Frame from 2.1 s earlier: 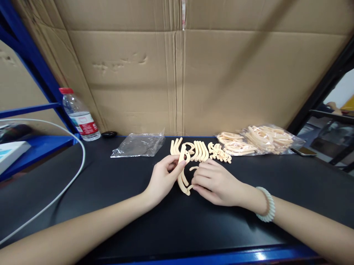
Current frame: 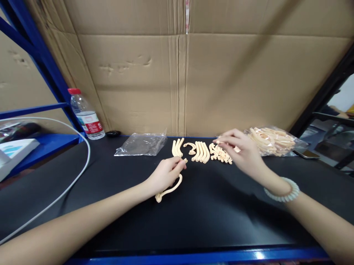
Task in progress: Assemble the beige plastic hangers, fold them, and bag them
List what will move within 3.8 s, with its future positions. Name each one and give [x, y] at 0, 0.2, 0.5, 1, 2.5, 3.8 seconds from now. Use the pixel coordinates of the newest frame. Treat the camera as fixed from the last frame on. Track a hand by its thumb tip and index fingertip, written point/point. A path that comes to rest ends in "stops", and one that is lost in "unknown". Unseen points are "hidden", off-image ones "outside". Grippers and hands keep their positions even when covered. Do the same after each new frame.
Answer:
beige plastic folding hanger: [168, 188] [167, 182] [173, 179] [182, 181] [198, 184] hidden
left hand: [185, 161]/[184, 170] [180, 155]/[181, 162] [176, 152]/[177, 158] [177, 154]/[178, 158] [186, 182]/[189, 189] [165, 157]/[173, 156]
right hand: [220, 143]/[214, 146] [223, 145]/[216, 147] [222, 152]/[210, 151] [189, 197]/[191, 194] [190, 197]/[199, 197] [199, 164]/[195, 163]

